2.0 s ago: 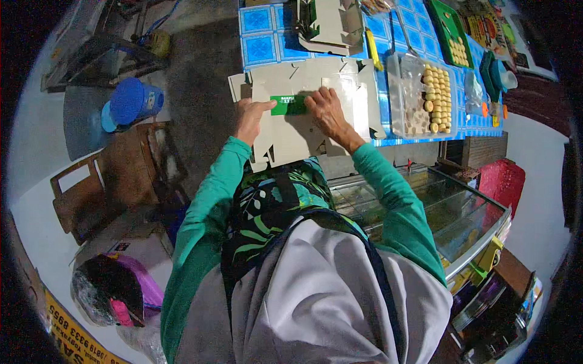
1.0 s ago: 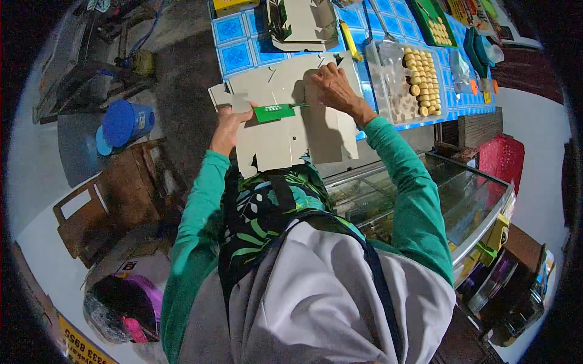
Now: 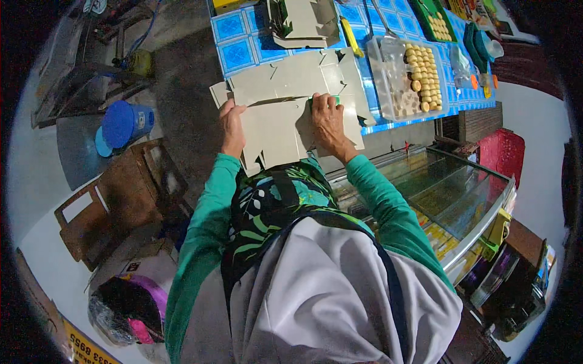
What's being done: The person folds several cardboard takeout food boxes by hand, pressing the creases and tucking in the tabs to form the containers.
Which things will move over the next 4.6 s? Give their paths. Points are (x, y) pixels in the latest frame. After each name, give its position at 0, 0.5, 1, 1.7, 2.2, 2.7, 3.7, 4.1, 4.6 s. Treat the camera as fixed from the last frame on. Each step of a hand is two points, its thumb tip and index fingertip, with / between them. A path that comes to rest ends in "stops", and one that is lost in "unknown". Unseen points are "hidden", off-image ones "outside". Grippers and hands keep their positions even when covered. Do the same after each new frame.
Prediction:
cardboard box blank with green printed flaps: (295, 126) (293, 126) (295, 126) (295, 132) (294, 107) (292, 111) (283, 100) (284, 101) (279, 103)
left hand: (243, 106)/(244, 104) (244, 107)/(243, 100) (248, 108)/(251, 103) (247, 111)/(242, 105) (232, 108)/(231, 104) (291, 174)/(292, 168) (293, 131)/(283, 123) (299, 132)/(283, 123) (270, 129)/(273, 116)
right hand: (318, 114)/(319, 94) (325, 114)/(331, 96) (323, 112)/(331, 95) (345, 107)/(345, 103) (363, 100)/(361, 81) (327, 109)/(325, 82) (300, 110)/(300, 96) (303, 110)/(305, 95) (287, 71)/(286, 65)

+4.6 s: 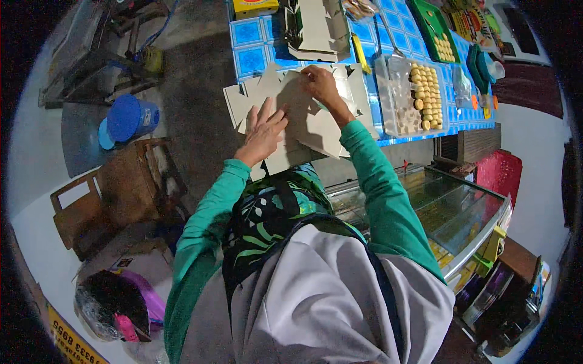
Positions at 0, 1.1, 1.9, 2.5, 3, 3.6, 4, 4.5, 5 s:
cardboard box blank with green printed flaps: (291, 111) (293, 113) (290, 117) (298, 114) (306, 118) (305, 125) stops
left hand: (280, 134)/(284, 123) (271, 131)/(282, 109) (274, 133)/(276, 134) (277, 133)/(273, 129) (314, 131)/(325, 107) (311, 131)/(321, 104) (311, 132)/(325, 106) (310, 132)/(335, 111) (310, 123)/(329, 106)
right hand: (302, 81)/(302, 75) (291, 97)/(296, 91) (268, 107)/(265, 88) (276, 100)/(276, 81) (343, 105)/(341, 94) (331, 124)/(334, 113) (336, 132)/(341, 125) (357, 119)/(356, 110) (349, 139)/(353, 130)

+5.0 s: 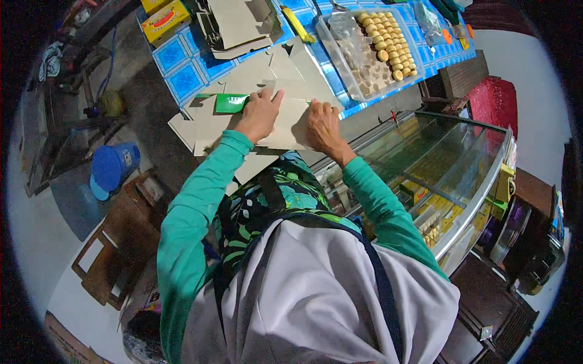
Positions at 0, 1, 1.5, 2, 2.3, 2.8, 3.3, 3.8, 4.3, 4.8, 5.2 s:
cardboard box blank with green printed flaps: (262, 124) (264, 122) (265, 112) outside outside outside outside outside outside (235, 2) (240, 11)
left hand: (267, 117)/(280, 93) (270, 127)/(281, 89) (225, 112)/(226, 95) (194, 151)/(193, 143) (202, 166)/(200, 159) (209, 162)/(206, 155) (210, 164)/(207, 159) (209, 164)/(208, 157) (210, 161)/(209, 155) (209, 164)/(208, 160) (206, 163)/(196, 156)
right hand: (314, 118)/(315, 107) (319, 120)/(323, 109) (332, 118)/(331, 110) (270, 24)/(273, 25) (244, 42)/(244, 42) (254, 14)/(255, 19) (264, 20)/(262, 22) (270, 16)/(270, 16) (266, 20)/(266, 23) (245, 28)/(247, 15) (303, 72)/(307, 63)

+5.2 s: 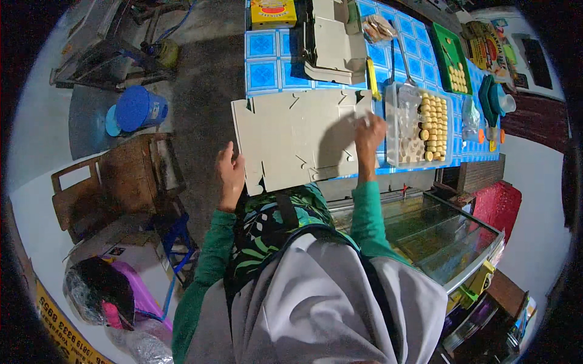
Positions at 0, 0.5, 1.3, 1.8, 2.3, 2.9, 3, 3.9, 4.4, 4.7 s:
cardboard box blank with yellow and green print: (302, 136) (306, 135) (304, 138) (306, 138) (305, 138) (299, 142) (300, 142) (298, 140) (299, 137) (289, 133)
left hand: (241, 155)/(235, 144) (260, 159)/(250, 143) (265, 160)/(252, 142) (253, 143)/(244, 129) (259, 152)/(250, 135) (263, 156)/(256, 139) (264, 157)/(256, 139) (265, 161)/(260, 145) (257, 166)/(259, 150) (252, 164)/(254, 150)
right hand: (360, 120)/(366, 114) (364, 137)/(375, 129) (353, 128)/(355, 123) (373, 139)/(379, 129) (351, 139)/(357, 138) (340, 136)/(347, 128) (333, 139)/(342, 123) (335, 141)/(343, 144) (279, 156)/(293, 130) (269, 137)/(284, 123)

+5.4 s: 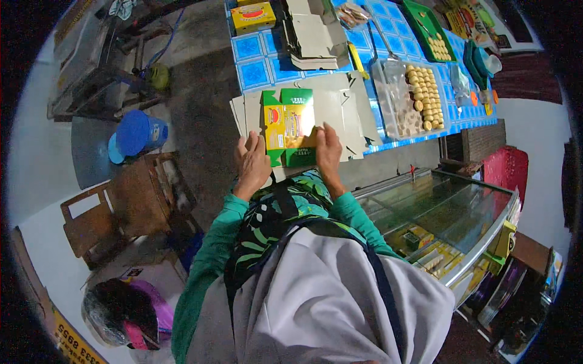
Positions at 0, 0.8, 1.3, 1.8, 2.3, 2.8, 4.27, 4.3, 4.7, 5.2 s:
cardboard box blank with yellow and green print: (290, 127) (312, 127) (301, 130) (299, 136) (302, 143) (302, 139) (299, 152) stops
left hand: (266, 157)/(261, 136) (281, 171)/(297, 163) (290, 184)/(297, 175) (289, 135)/(293, 119) (294, 119)/(302, 97) (283, 93)/(290, 79) (276, 170)/(279, 161) (276, 166)/(278, 158) (298, 150)/(303, 131) (328, 157)/(333, 134)
right hand: (310, 133)/(316, 127) (382, 133)/(361, 126) (330, 86)/(327, 83) (317, 92)/(309, 88) (306, 113)/(306, 102) (314, 108)/(310, 97) (323, 164)/(312, 153) (319, 170)/(311, 160) (316, 172)/(310, 160) (314, 181)/(309, 169)

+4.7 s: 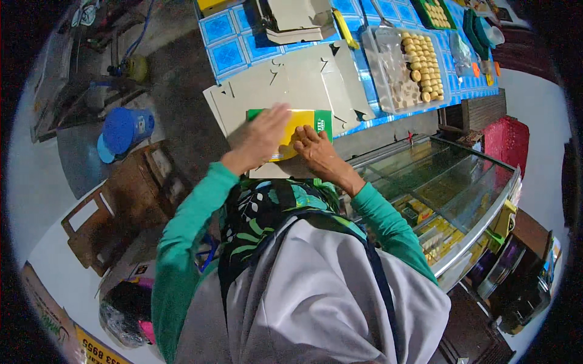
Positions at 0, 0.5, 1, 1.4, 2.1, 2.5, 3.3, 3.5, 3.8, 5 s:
cardboard box blank with yellow and green print: (289, 136) (289, 137) (295, 113) (295, 102) (293, 116) stops
left hand: (283, 134)/(287, 114) (317, 138)/(322, 112) (290, 114)/(279, 103) (252, 99)/(253, 91) (266, 116)/(259, 113) (268, 115)/(261, 111) (253, 98)/(244, 98) (256, 96)/(255, 99) (245, 97)/(244, 93) (244, 88)/(244, 89)
right hand: (306, 154)/(298, 142) (305, 163)/(298, 151) (306, 87)/(308, 71) (310, 75)/(305, 60) (306, 110)/(304, 97) (303, 103)/(299, 87) (274, 110)/(264, 88) (289, 109)/(283, 87) (298, 108)/(295, 90) (270, 151)/(253, 136)

